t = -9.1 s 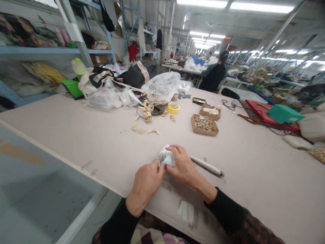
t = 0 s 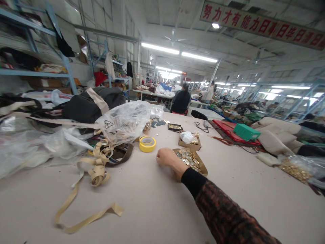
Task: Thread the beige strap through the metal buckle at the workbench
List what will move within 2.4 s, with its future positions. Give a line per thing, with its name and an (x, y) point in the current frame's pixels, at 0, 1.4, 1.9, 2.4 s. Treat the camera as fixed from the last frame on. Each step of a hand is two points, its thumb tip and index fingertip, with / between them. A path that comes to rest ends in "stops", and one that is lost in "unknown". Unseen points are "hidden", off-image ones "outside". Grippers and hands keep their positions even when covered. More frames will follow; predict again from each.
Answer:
cardboard tray full of gold buckles: (190, 161) (185, 165) (164, 151) (167, 142)
right hand: (161, 159)/(159, 158) (192, 180)/(191, 165) (173, 163)/(174, 153) (181, 159)/(181, 149)

